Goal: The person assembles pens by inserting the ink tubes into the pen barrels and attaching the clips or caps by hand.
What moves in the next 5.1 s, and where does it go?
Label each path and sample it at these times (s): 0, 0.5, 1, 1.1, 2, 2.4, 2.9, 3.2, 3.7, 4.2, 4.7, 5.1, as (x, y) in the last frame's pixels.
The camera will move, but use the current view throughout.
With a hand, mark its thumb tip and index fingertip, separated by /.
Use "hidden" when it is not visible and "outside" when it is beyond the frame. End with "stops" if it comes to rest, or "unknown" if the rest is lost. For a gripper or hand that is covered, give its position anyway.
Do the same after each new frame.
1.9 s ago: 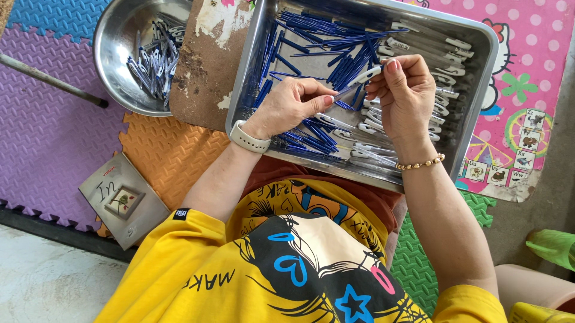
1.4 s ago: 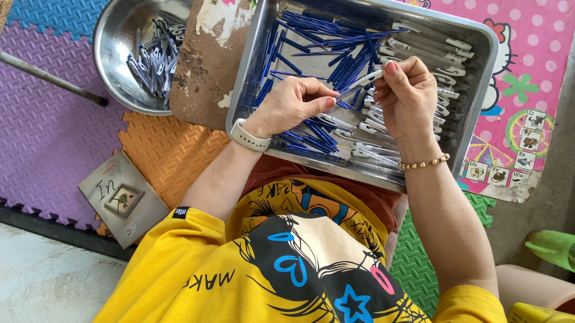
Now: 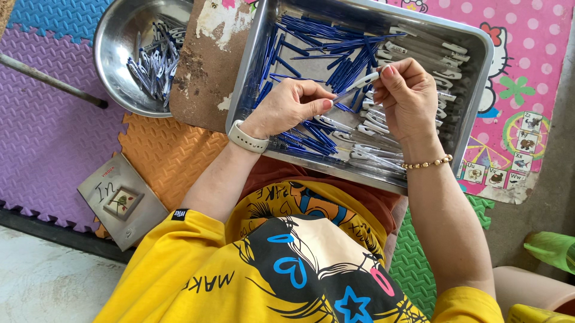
right hand: (385, 67)/(386, 75) (383, 67)/(383, 75) (383, 70)/(384, 78) (383, 69)/(383, 76) (383, 69)/(377, 69) (382, 69)/(377, 66) (385, 66)/(384, 85) (379, 71)/(382, 89) (378, 73)/(378, 90) (384, 69)/(382, 76) stops

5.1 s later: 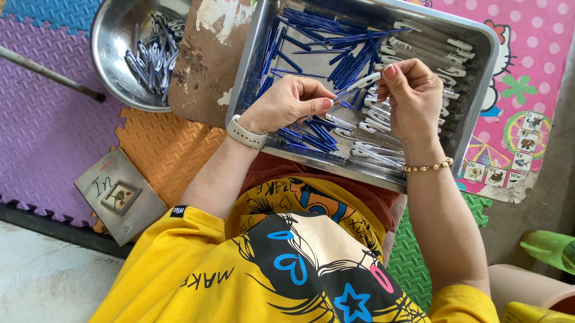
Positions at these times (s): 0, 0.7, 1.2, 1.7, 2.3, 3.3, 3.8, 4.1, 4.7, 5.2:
right hand: (388, 67)/(387, 75) (375, 71)/(375, 70) (390, 64)/(386, 69) (388, 69)/(384, 70) (383, 77)/(383, 82) (375, 81)/(374, 72) (387, 68)/(384, 73) (385, 68)/(383, 76) (387, 73)/(383, 77) (387, 68)/(385, 75)

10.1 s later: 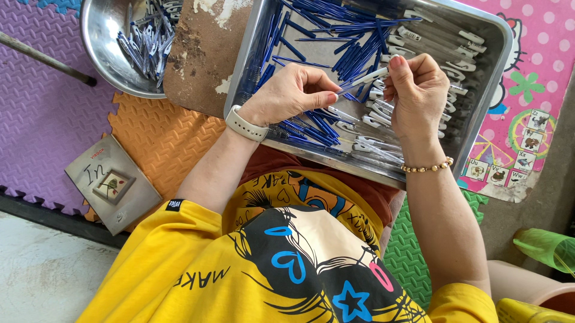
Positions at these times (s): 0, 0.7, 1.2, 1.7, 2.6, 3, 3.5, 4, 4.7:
white and blue retractable pen: (354, 83) (350, 129) (354, 141) (354, 142) (354, 143) (354, 139) (355, 130) (355, 130) (357, 126)
left hand: (338, 99)/(341, 97) (326, 133)/(340, 130) (337, 149)/(353, 139) (338, 151)/(352, 138) (336, 151)/(351, 140) (334, 148)/(350, 138) (338, 133)/(355, 119) (337, 133)/(352, 120) (335, 130)/(352, 130)
right hand: (395, 57)/(397, 75) (406, 122)/(404, 116) (369, 152)/(408, 136) (387, 148)/(405, 134) (407, 139)/(397, 136) (408, 138)/(397, 136) (409, 127)/(401, 129) (407, 127)/(398, 123) (410, 121)/(397, 113)

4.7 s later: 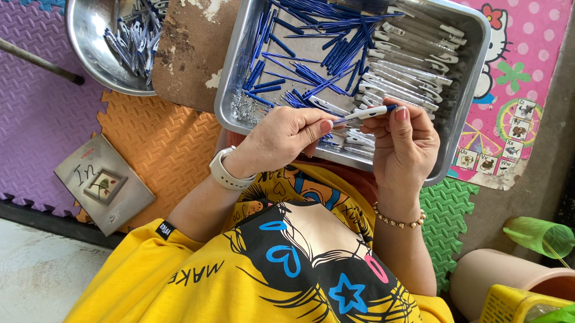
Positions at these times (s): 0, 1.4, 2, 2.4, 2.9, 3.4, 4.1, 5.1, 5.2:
white and blue retractable pen: (349, 118) (348, 120) (338, 69) (336, 73) (332, 74) (330, 68) (326, 63) (323, 65) (328, 62)
left hand: (328, 121)/(344, 121) (330, 123)/(346, 128) (333, 73)/(338, 80) (327, 73)/(333, 79) (330, 78)/(335, 84) (327, 69)/(342, 75) (324, 65)/(339, 70) (322, 65)/(336, 75) (325, 64)/(338, 71)
right hand: (401, 111)/(388, 104) (396, 113)/(389, 109) (362, 50)/(359, 45) (344, 73)/(348, 49) (348, 66)/(354, 49) (352, 69)/(354, 51) (347, 75)/(352, 38) (341, 82)/(345, 53) (345, 74)/(352, 43)

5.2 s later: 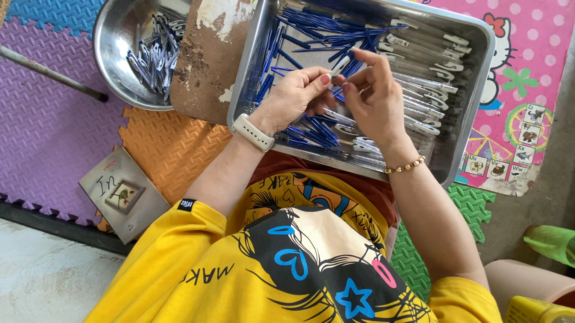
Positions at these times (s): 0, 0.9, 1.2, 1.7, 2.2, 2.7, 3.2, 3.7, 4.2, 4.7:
white and blue retractable pen: (332, 74) (377, 78) (379, 84) (375, 87) (376, 90) (379, 84) (368, 83) (348, 80) (136, 26) hidden
left hand: (329, 77)/(342, 82) (325, 69)/(333, 81) (329, 75)/(333, 83) (331, 77)/(335, 85) (329, 77)/(334, 83) (329, 77)/(333, 84) (342, 97)/(344, 107) (357, 114)/(360, 95) (139, 37)/(150, 33) (119, 18)/(120, 18)
right hand: (349, 85)/(354, 57) (376, 79)/(382, 32) (390, 59)/(380, 27) (396, 59)/(363, 46) (394, 60)/(365, 53) (380, 68)/(374, 37) (368, 71)/(371, 44) (345, 91)/(351, 70) (420, 98)/(419, 75) (416, 78)/(411, 64)

